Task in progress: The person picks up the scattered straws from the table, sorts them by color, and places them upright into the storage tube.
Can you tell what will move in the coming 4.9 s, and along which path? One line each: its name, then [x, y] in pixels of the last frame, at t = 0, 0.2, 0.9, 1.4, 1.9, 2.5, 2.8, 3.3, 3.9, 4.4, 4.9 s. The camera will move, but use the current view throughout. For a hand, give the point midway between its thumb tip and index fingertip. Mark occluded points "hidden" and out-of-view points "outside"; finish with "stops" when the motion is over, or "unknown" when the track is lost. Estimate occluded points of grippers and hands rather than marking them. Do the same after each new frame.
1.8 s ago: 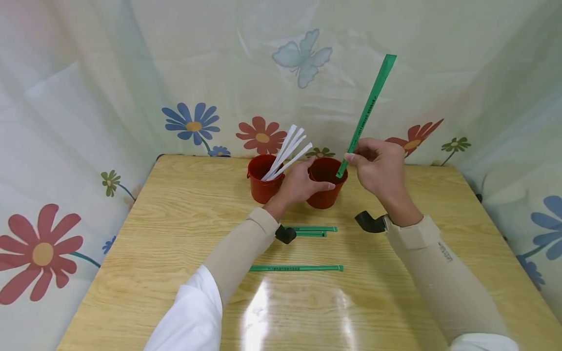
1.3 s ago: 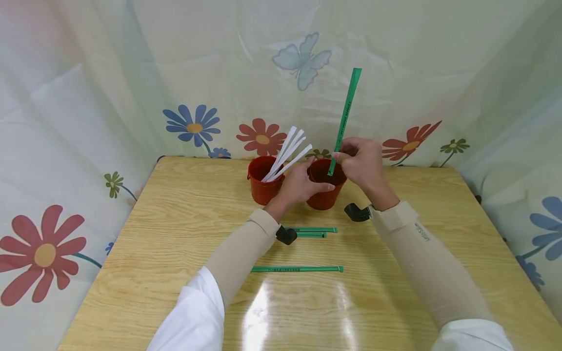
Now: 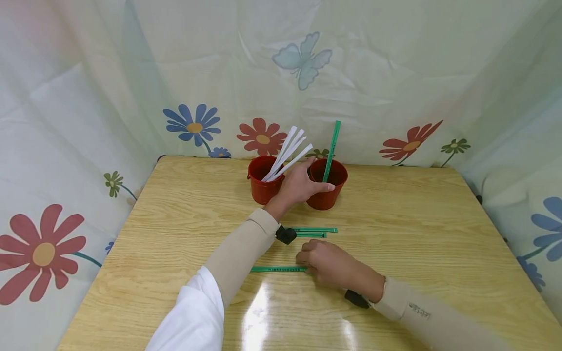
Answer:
green wrapped straw: [295, 269] [294, 270] [310, 260] [348, 198] [371, 141] [352, 145] [352, 158] [337, 148] stops
green wrapped straw: [299, 229] [299, 229] [299, 229] [299, 229] [299, 229] [299, 229] [299, 229] [299, 229] [299, 229] [298, 236] [297, 244]
right hand: [318, 267] [320, 270] [347, 266] [359, 219] [364, 164] [354, 166] [357, 166] [351, 161] [333, 219] [323, 236] [337, 242]

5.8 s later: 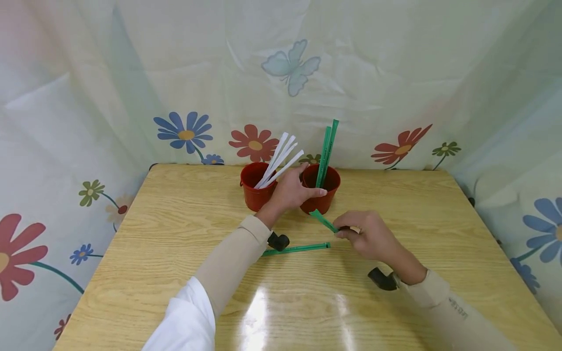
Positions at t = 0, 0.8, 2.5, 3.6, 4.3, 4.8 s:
green wrapped straw: [330, 226] [360, 150] [332, 161] stops
green wrapped straw: [287, 251] [287, 251] [287, 251] [288, 271] [320, 208] [360, 129]
right hand: [347, 234] [354, 176] [339, 209] [333, 269] [345, 240] [357, 180]

